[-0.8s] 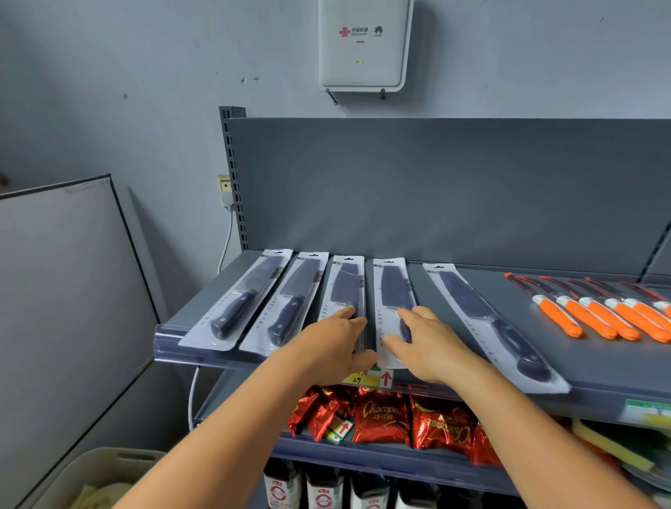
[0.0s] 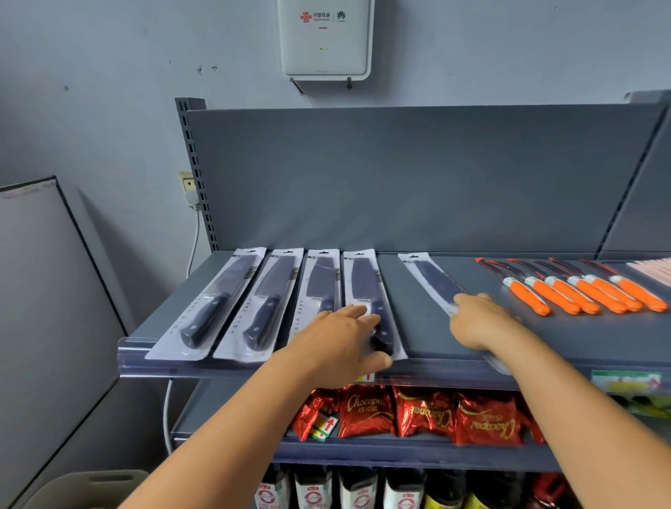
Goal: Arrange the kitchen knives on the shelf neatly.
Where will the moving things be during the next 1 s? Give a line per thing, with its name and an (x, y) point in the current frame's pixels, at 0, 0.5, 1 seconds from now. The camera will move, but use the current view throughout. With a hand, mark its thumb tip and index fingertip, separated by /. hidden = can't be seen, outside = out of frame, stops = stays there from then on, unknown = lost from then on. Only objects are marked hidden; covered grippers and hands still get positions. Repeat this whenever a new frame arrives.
packaged kitchen knife with dark handle: (451, 301) (426, 309) (429, 307)
right hand: (462, 319)/(458, 305) (425, 321)/(415, 315) (429, 319)/(437, 317)

